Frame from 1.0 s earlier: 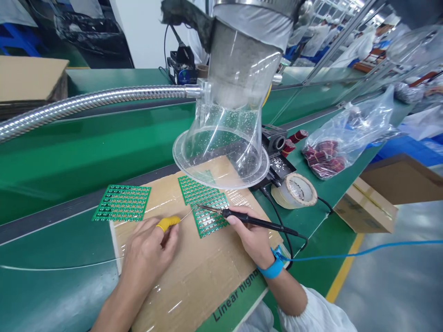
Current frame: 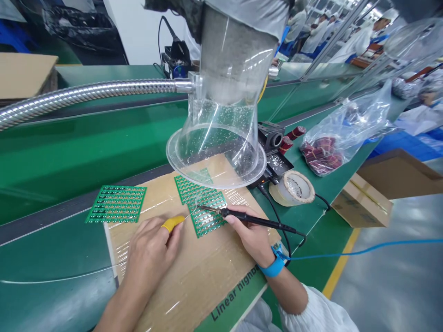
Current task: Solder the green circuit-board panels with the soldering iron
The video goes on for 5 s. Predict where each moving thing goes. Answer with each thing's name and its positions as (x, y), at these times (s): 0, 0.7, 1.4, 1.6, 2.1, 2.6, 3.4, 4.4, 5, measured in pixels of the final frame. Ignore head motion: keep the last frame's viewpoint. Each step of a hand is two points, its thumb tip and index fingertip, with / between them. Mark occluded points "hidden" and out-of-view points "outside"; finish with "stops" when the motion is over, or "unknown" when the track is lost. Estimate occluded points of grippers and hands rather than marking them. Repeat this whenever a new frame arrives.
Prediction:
black soldering iron: (248, 218) (255, 216) (253, 216) (250, 216) (263, 212) (255, 214) (255, 214) (260, 211) (264, 209)
thin silver solder wire: (120, 264) (126, 262) (129, 256) (129, 256) (133, 253) (137, 259) (135, 264) (143, 256) (144, 252)
left hand: (179, 225)/(175, 233) (187, 220)/(175, 235) (187, 219)/(176, 234) (188, 219)/(175, 234) (187, 220)/(184, 224) (191, 219)/(184, 228) (191, 218)/(183, 227) (199, 214)/(186, 229) (195, 214)/(188, 224)
right hand: (227, 214)/(226, 208) (237, 209)/(235, 205) (232, 212)/(231, 206) (229, 213)/(228, 207) (244, 204)/(242, 202) (235, 208)/(235, 205) (236, 208)/(235, 205) (239, 205)/(238, 202) (246, 202)/(243, 200)

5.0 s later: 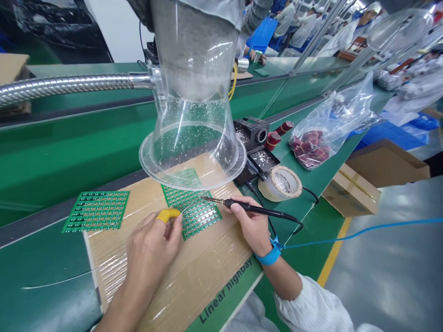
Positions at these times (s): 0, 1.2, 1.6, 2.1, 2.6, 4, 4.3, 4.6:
black soldering iron: (250, 207) (248, 209) (259, 203) (253, 206) (253, 206) (257, 206) (267, 202) (261, 208)
thin silver solder wire: (123, 261) (130, 269) (127, 268) (133, 265) (134, 263) (144, 262) (138, 267) (142, 267)
left hand: (180, 216)/(173, 227) (187, 218)/(180, 228) (190, 214)/(175, 232) (194, 212)/(179, 232) (194, 212)/(179, 232) (197, 209)/(186, 227) (197, 215)/(180, 234) (196, 217)/(185, 234)
right hand: (232, 202)/(230, 199) (227, 203)/(226, 201) (242, 195)/(240, 194) (234, 199)/(233, 198) (232, 201)/(232, 198) (235, 199)/(234, 198) (249, 194)/(246, 194) (243, 200)/(241, 202)

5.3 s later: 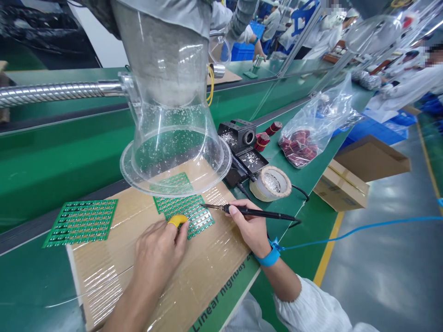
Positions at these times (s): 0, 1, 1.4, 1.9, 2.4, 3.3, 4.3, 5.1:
black soldering iron: (249, 212) (245, 213) (245, 212) (248, 212) (249, 210) (250, 210) (242, 220) (242, 217)
thin silver solder wire: (129, 279) (124, 283) (119, 283) (96, 292) (105, 281) (110, 282) (107, 287) (106, 285)
left hand: (186, 222)/(175, 241) (183, 224)/(172, 241) (179, 227)/(170, 245) (163, 240)/(159, 240) (172, 231)/(167, 232) (170, 234)/(168, 234) (173, 231)/(169, 234) (170, 233)/(167, 236)
right hand: (230, 205)/(228, 205) (226, 208)/(225, 205) (226, 208)/(225, 206) (231, 205)/(230, 204) (233, 202)/(232, 208) (233, 202)/(231, 205) (224, 215)/(222, 215) (224, 211)/(223, 212)

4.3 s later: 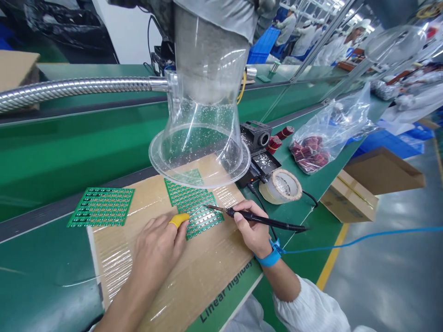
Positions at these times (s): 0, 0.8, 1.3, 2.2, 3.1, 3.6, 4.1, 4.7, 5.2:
black soldering iron: (253, 218) (254, 215) (254, 215) (249, 215) (251, 215) (249, 214) stops
left hand: (185, 222)/(181, 225) (183, 224)/(179, 227) (183, 224)/(178, 227) (183, 222)/(179, 226) (180, 225)/(174, 232) (184, 221)/(179, 224) (179, 224)/(175, 226) (181, 222)/(176, 227) (179, 223)/(176, 230)
right hand: (236, 212)/(234, 211) (236, 208)/(235, 208) (236, 207)/(235, 207) (231, 209)/(230, 209) (234, 207)/(233, 208) (232, 206)/(231, 208) (232, 207)/(231, 207) (227, 209)/(226, 207) (228, 208)/(227, 207)

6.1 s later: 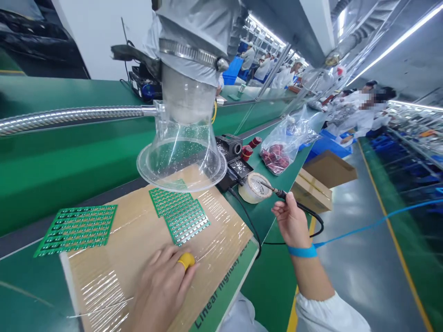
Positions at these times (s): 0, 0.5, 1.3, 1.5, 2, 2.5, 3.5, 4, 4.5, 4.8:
black soldering iron: (291, 200) (268, 203) (226, 218) (225, 218) (209, 206) (206, 210) (236, 203) (234, 223) (230, 225) (229, 224)
thin silver solder wire: (130, 300) (119, 308) (101, 285) (98, 285) (112, 318) (90, 315) (75, 309) (80, 321) stops
green circuit-board panel: (187, 222) (187, 222) (183, 224) (179, 229) (179, 227) (166, 230) (168, 225) stops
green circuit-board panel: (170, 197) (170, 197) (177, 194) (183, 198) (181, 197) (185, 201) (188, 196) stops
left hand: (191, 261)/(191, 265) (185, 259)/(182, 269) (170, 211)/(167, 210) (169, 209)/(167, 199) (186, 259)/(187, 249) (165, 249)/(163, 238) (153, 257)/(147, 266) (158, 258)/(152, 267) (159, 258)/(148, 276) (159, 257)/(151, 271)
right hand: (286, 192)/(278, 200) (258, 200)/(255, 192) (214, 209)/(213, 197) (214, 211)/(213, 199) (192, 200)/(191, 189) (202, 217)/(191, 202) (231, 198)/(221, 197) (217, 216)/(216, 219) (212, 221)/(212, 224) (212, 219)/(212, 223)

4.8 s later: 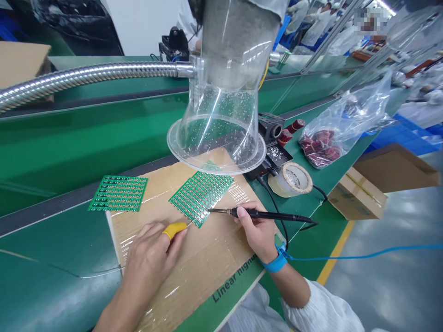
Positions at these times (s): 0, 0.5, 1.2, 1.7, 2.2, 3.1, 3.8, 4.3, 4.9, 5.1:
black soldering iron: (258, 214) (257, 208) (254, 211) (256, 205) (251, 206) (247, 199) stops
thin silver solder wire: (123, 267) (121, 268) (124, 267) (121, 261) (122, 258) (120, 261) (120, 262) (120, 263) (114, 260) (116, 260)
left hand: (184, 232)/(177, 242) (183, 230)/(179, 233) (185, 227)/(181, 228) (180, 225)/(170, 241) (181, 224)/(172, 239) (174, 223)/(173, 231) (176, 223)/(176, 227) (175, 221)/(171, 235) (173, 221)/(168, 234) (175, 221)/(171, 230)
right hand: (239, 206)/(238, 210) (240, 201)/(239, 202) (234, 204)/(233, 206) (239, 198)/(237, 199) (231, 200)/(231, 201) (229, 194)/(228, 194) (225, 198)/(225, 199) (224, 198)/(225, 199) (228, 196)/(228, 197) (228, 198)/(227, 200)

